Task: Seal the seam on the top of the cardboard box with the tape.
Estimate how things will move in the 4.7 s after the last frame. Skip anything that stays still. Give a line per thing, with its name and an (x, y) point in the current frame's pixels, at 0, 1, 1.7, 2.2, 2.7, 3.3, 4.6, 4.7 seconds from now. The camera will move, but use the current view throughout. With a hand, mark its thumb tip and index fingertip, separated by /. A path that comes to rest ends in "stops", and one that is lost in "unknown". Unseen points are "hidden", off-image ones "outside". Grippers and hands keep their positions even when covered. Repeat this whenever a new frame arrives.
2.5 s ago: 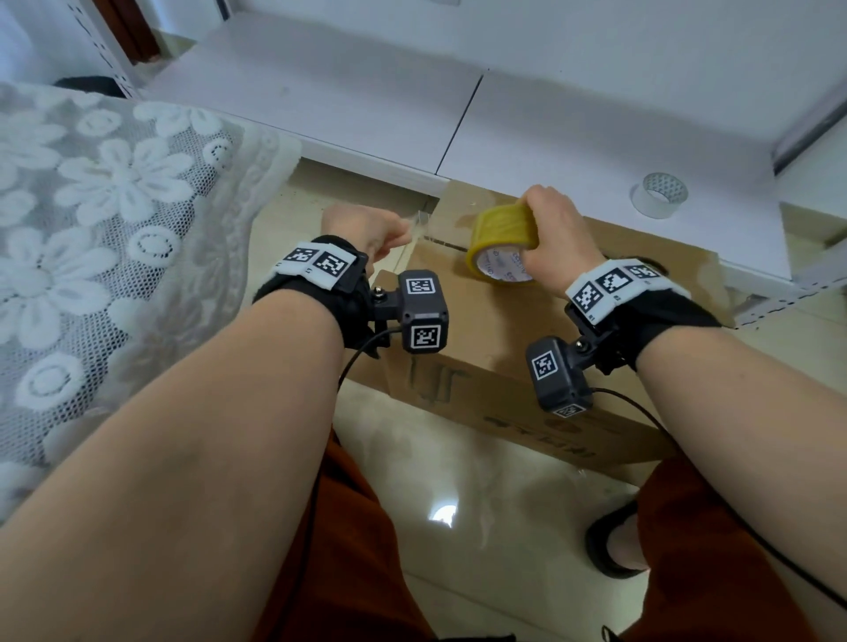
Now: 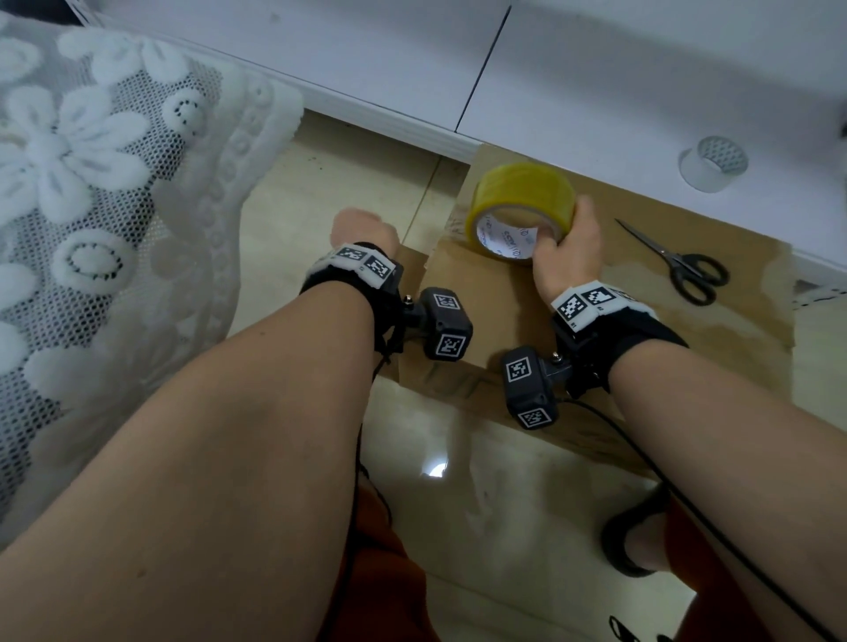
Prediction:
yellowish packing tape roll: (520, 212) (518, 212) (540, 220) (561, 229) (574, 232) (562, 227) (592, 240) (599, 242)
left hand: (396, 235)/(392, 232) (454, 216)/(440, 256) (460, 216)/(434, 257) (461, 215)/(432, 257) (471, 225)/(446, 193) (530, 288)/(493, 232) (542, 304)/(493, 225) (542, 304)/(492, 225)
right hand: (548, 226)/(555, 213) (542, 225)/(552, 214) (577, 237)/(583, 217) (602, 243)/(606, 220) (620, 244)/(620, 216) (588, 250)/(608, 226) (631, 264)/(635, 236) (637, 263)/(640, 236)

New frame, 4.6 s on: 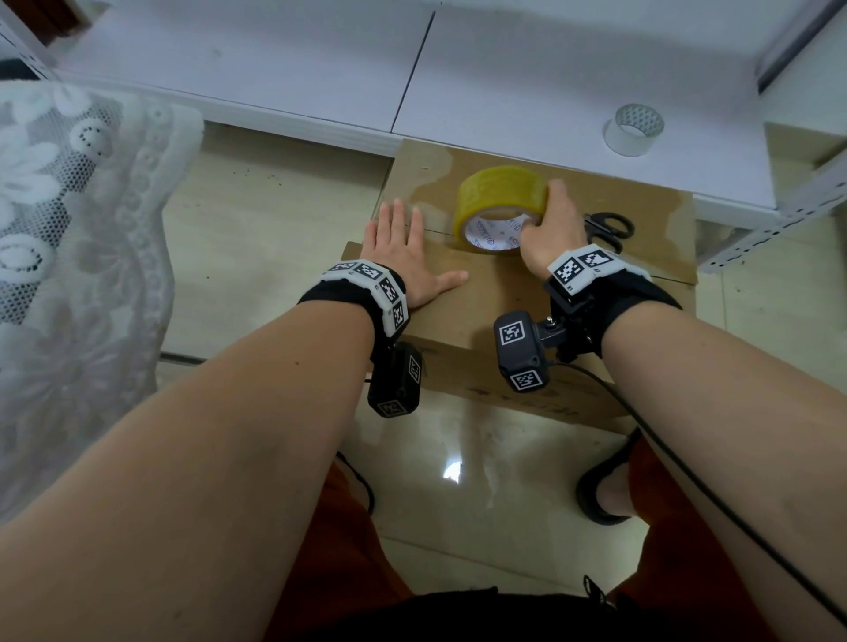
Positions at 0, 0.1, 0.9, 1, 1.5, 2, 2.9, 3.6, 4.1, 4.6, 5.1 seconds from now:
yellowish packing tape roll: (499, 209) (505, 210) (526, 214) (527, 216) (512, 210) (514, 213) (552, 219) (572, 222) (575, 225) (556, 220) (560, 225)
left hand: (465, 273)/(415, 208) (465, 273)/(415, 209) (465, 273)/(418, 208) (467, 271)/(418, 208) (510, 288)/(467, 228) (515, 299)/(466, 244) (517, 300)/(471, 226) (517, 299)/(471, 225) (520, 298)/(472, 224) (557, 313)/(512, 243) (557, 319)/(509, 249)
right hand: (534, 225)/(537, 200) (539, 224)/(541, 200) (565, 223)/(571, 195) (564, 224)/(570, 196) (537, 228)/(558, 214) (543, 223)/(549, 227) (587, 229)/(592, 214) (615, 229)/(615, 206) (617, 233)/(619, 203) (579, 232)/(603, 207) (591, 231)/(601, 230)

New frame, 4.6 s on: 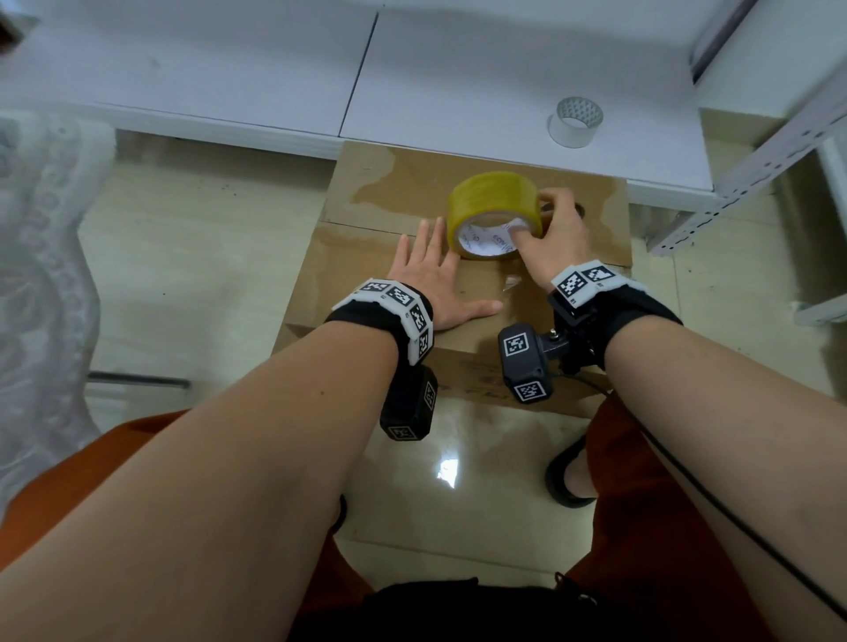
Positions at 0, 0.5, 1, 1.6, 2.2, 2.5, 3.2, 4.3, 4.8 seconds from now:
yellowish packing tape roll: (494, 214) (500, 218) (515, 220) (542, 225) (552, 226) (548, 225) (541, 227) (578, 231) (592, 231)
left hand: (500, 305)/(456, 239) (501, 310)/(455, 246) (504, 310)/(457, 232) (502, 310)/(457, 232) (509, 309)/(459, 229) (533, 318)/(485, 231) (536, 319)/(484, 235) (535, 321)/(483, 234) (570, 318)/(511, 231)
right hand: (515, 225)/(537, 199) (528, 223)/(539, 221) (547, 231)/(550, 220) (581, 231)/(583, 210) (588, 233)/(592, 219) (583, 230)/(585, 215) (563, 237)/(570, 242) (615, 239)/(621, 236) (633, 245)/(642, 234)

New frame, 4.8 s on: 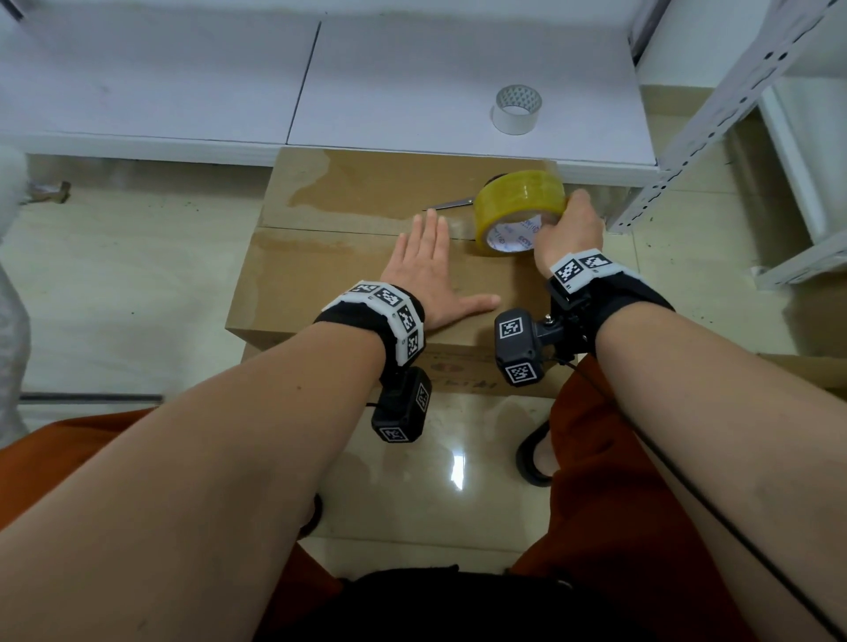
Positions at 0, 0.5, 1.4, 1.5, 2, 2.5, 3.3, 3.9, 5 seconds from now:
yellowish packing tape roll: (519, 212) (498, 210) (519, 213) (525, 212) (546, 214) (545, 214) (545, 218) (564, 218) (569, 221)
left hand: (500, 298)/(441, 219) (509, 302)/(461, 235) (506, 308)/(469, 230) (509, 308)/(474, 230) (512, 308)/(477, 231) (529, 306)/(489, 229) (517, 315)/(495, 241) (530, 310)/(503, 230) (538, 304)/(517, 242)
right hand: (557, 222)/(566, 211) (519, 215)/(542, 216) (548, 217)/(549, 223) (556, 217)/(556, 223) (584, 221)/(582, 223) (574, 220)/(585, 222) (566, 228)/(559, 234) (586, 226)/(582, 230) (571, 232)/(573, 245)

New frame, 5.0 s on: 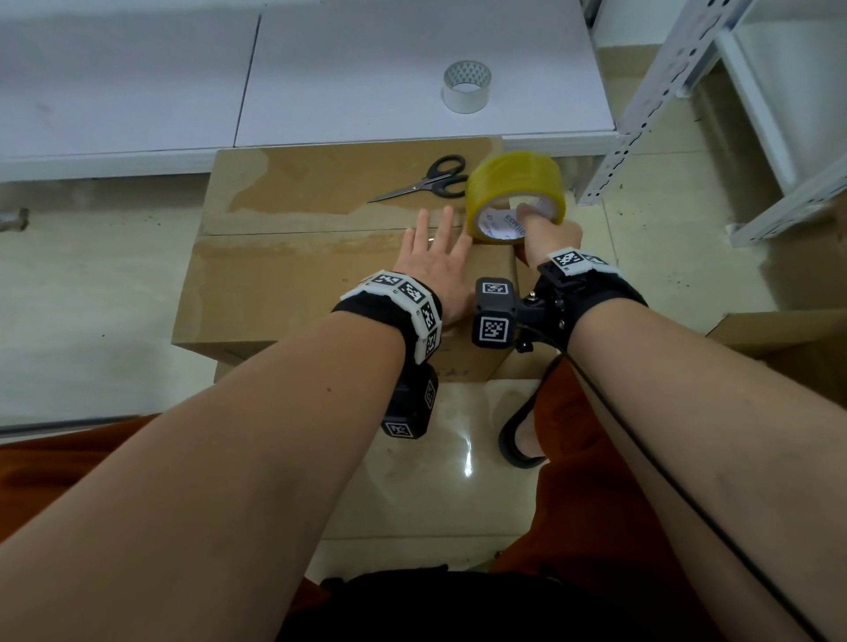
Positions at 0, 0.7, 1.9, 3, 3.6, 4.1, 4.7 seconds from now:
yellowish packing tape roll: (515, 197) (521, 197) (556, 213) (552, 243) stops
black-handled scissors: (425, 185) (425, 185) (425, 185) (425, 185) (425, 182) (448, 202) (556, 246)
left hand: (492, 286)/(467, 225) (481, 296)/(468, 225) (509, 289)/(499, 217) (521, 288)/(515, 227) (447, 267)/(441, 266) (416, 247)/(408, 261) (455, 254)/(437, 268)
right hand: (518, 209)/(524, 221) (536, 207)/(532, 217) (544, 225)/(526, 245) (574, 252)/(573, 254) (474, 185)/(453, 166) (472, 212)/(481, 212) (534, 241)/(544, 278)

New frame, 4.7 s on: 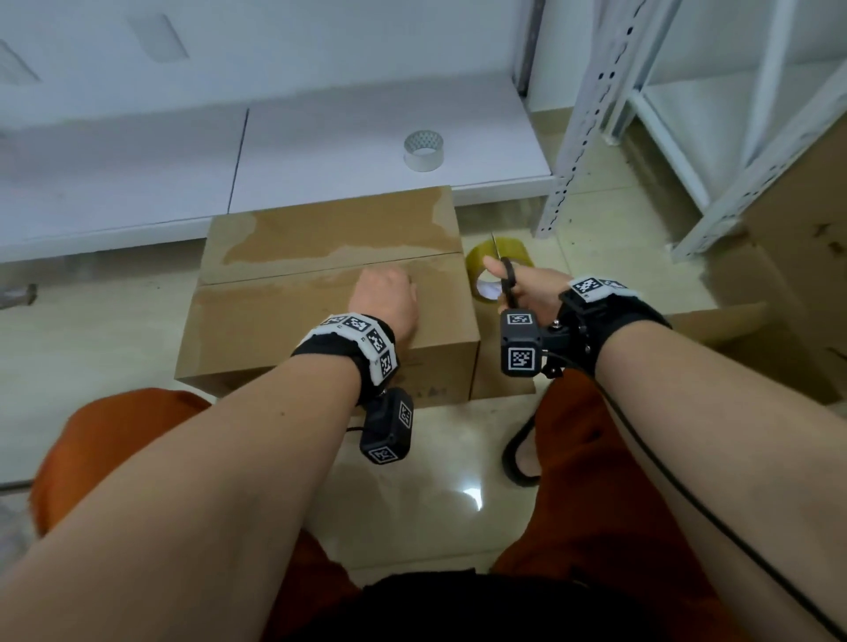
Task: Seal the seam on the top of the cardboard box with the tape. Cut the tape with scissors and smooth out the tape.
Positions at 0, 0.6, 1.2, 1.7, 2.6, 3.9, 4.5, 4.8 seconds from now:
yellowish packing tape roll: (498, 267) (498, 267) (498, 267) (509, 261) (508, 242) (355, 161) (306, 198) (323, 195)
black-handled scissors: (506, 270) (485, 288) (478, 278) (480, 286) (480, 280) (441, 208) (372, 231) (372, 229)
left hand: (416, 281)/(404, 295) (422, 312)/(416, 310) (453, 265)/(451, 255) (509, 264)/(493, 232) (489, 250)/(481, 229) (344, 193)/(354, 208) (297, 221)/(310, 233) (315, 216)/(326, 231)
right hand: (478, 264)/(493, 294) (451, 276)/(494, 292) (451, 263)/(482, 291) (452, 277)/(469, 303) (452, 269)/(471, 294) (445, 227)/(463, 225) (402, 221)/(395, 218) (396, 234)/(399, 220)

